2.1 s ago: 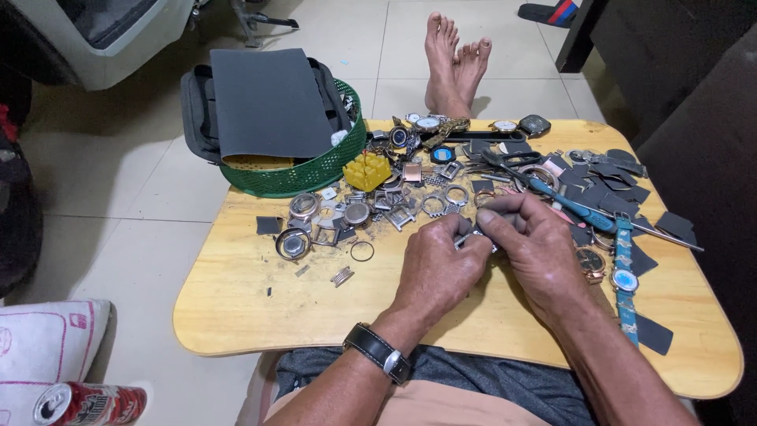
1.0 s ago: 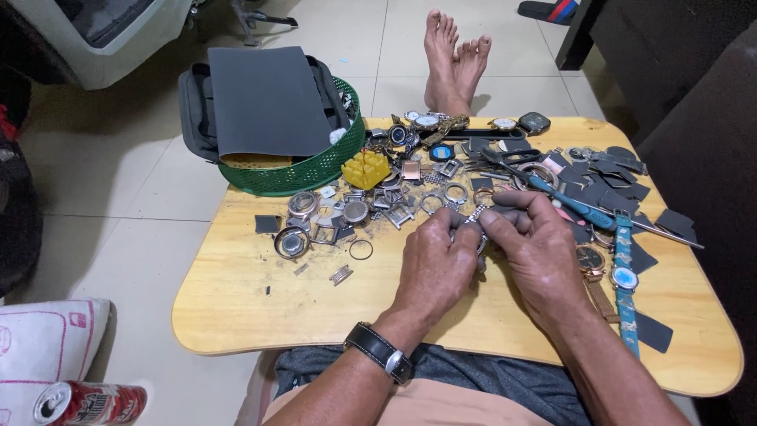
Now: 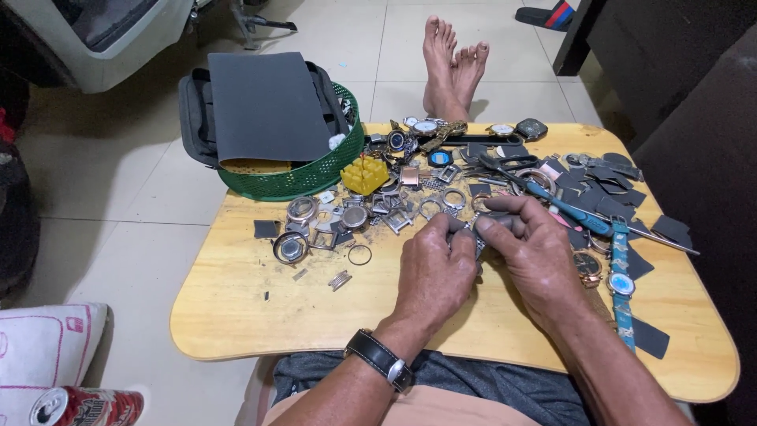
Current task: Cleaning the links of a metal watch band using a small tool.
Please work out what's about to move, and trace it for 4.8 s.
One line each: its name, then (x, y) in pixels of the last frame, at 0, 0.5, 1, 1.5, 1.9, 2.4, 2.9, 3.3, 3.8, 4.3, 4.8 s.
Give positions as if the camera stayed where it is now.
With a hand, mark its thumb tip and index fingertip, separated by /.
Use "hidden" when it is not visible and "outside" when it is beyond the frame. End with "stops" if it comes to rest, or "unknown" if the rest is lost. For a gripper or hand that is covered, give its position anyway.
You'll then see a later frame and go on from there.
small dark sandpaper piece: (497, 220) (514, 222) (606, 237) (503, 226) (498, 223) (505, 226) stops
rose gold watch with brown strap: (585, 269) (585, 269) (570, 254) stops
right hand: (475, 222)/(485, 201) (494, 217)/(502, 203) (584, 231)/(597, 218) (474, 224)/(483, 210) (474, 223)/(490, 202) (489, 229)/(501, 212) (484, 220)/(491, 207) (486, 221)/(494, 211) (483, 222)/(489, 213) (482, 222)/(488, 212) (488, 215)/(500, 206)

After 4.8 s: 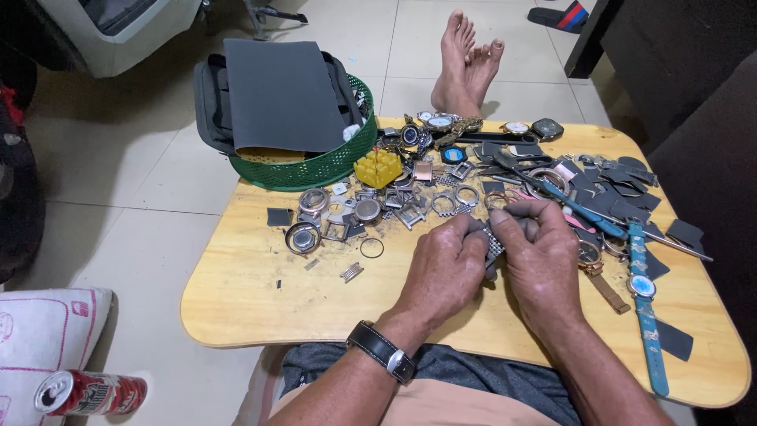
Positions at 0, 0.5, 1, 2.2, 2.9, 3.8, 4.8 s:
silver metal link watch: (491, 243) (489, 241) (492, 244) (485, 234) (475, 221) (487, 243) (479, 222)
left hand: (478, 239)/(493, 243) (478, 238)/(490, 243) (479, 238)/(490, 245) (468, 230)/(479, 234) (456, 223)/(468, 226) (478, 237)/(490, 243) (463, 224)/(473, 230)
right hand: (499, 214)/(511, 206) (499, 217)/(505, 211) (496, 215)/(501, 211) (496, 215)/(509, 199) (482, 208)/(489, 199) (490, 206)/(494, 199) (487, 216)/(500, 196)

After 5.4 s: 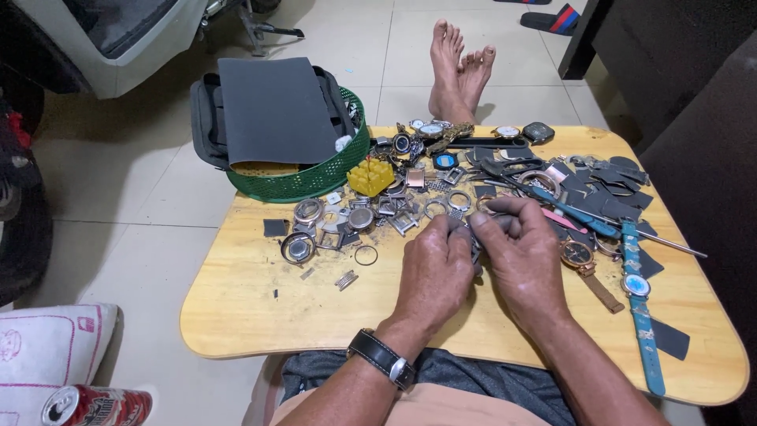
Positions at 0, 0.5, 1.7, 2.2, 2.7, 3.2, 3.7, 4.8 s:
left hand: (457, 233)/(472, 236) (458, 237)/(471, 238) (451, 232)/(465, 236) (463, 238)/(477, 247) (459, 238)/(472, 242) (468, 245)/(478, 241) stops

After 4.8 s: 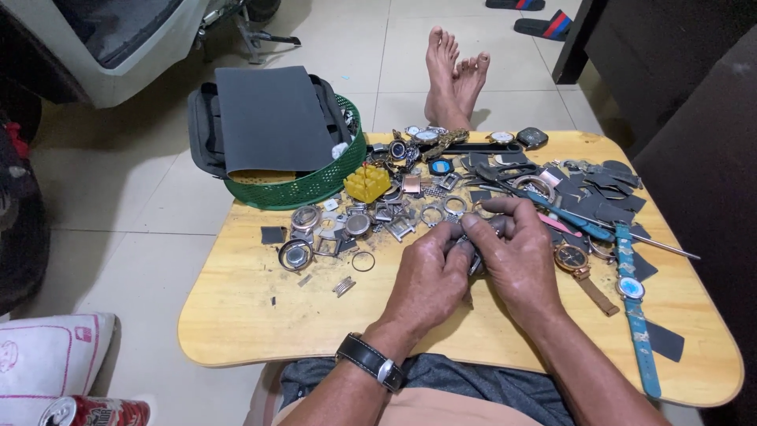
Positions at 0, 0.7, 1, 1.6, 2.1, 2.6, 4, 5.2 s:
silver metal link watch: (472, 251) (473, 250) (474, 249) (465, 233) (474, 245) (461, 231) (471, 245) (454, 243)
small dark sandpaper piece: (492, 222) (496, 224) (496, 222) (492, 226) (503, 225) (485, 229) (501, 223) (471, 231)
left hand: (466, 250)/(478, 241) (466, 252)/(480, 241) (468, 253)/(480, 241) (457, 245)/(465, 235) (460, 241)/(472, 250) (453, 239)/(466, 244) (447, 237)/(465, 248) (469, 254)/(473, 247)

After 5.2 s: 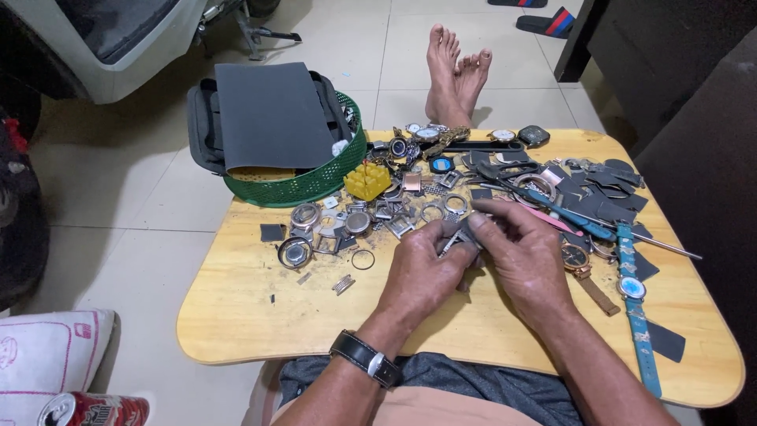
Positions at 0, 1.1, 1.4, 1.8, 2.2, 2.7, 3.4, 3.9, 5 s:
silver metal link watch: (455, 240) (467, 246) (467, 247) (475, 248) (461, 234) (466, 229) (464, 240) (459, 237) (469, 234)
small dark sandpaper piece: (472, 228) (480, 220) (479, 216) (480, 221) (480, 235) (493, 226) (481, 228) (482, 234) (497, 221)
left hand: (470, 251)/(474, 243) (475, 261)/(480, 245) (475, 260)/(480, 243) (471, 243)/(478, 244) (449, 232)/(457, 231) (452, 233)/(466, 226) (472, 254)/(477, 241) (461, 245)/(467, 230) (464, 242)/(466, 224)
right hand: (470, 221)/(478, 203) (480, 221)/(489, 198) (479, 220)/(490, 197) (484, 219)/(484, 206) (485, 218)/(491, 209) (472, 221)/(488, 205) (471, 217)/(487, 200) (470, 223)/(467, 208) (485, 207)/(499, 195)

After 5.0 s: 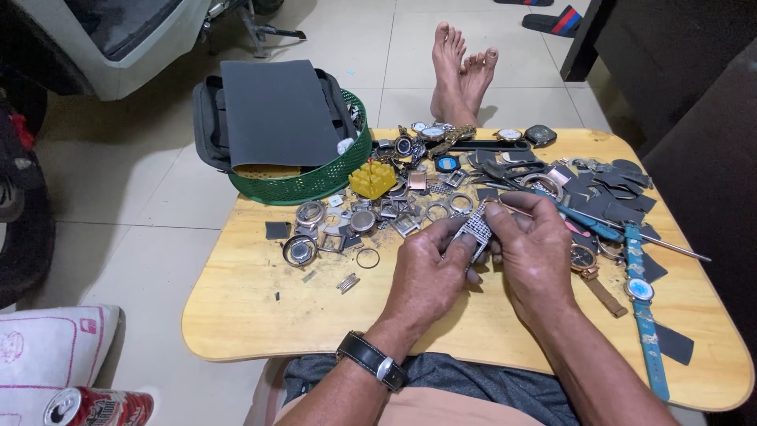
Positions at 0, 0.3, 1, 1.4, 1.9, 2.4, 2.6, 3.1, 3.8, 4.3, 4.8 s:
left hand: (469, 242)/(471, 223) (473, 246)/(480, 229) (474, 243)/(487, 233) (469, 237)/(476, 225) (474, 241)/(482, 228) (470, 241)/(481, 232) (467, 237)/(478, 230) stops
right hand: (491, 206)/(505, 195) (491, 214)/(502, 198) (502, 208)/(512, 196) (481, 221)/(484, 198) (488, 217)/(497, 200) (485, 210)/(494, 200) (476, 221)/(486, 202) (486, 215)/(493, 206) (480, 218)/(483, 207) stops

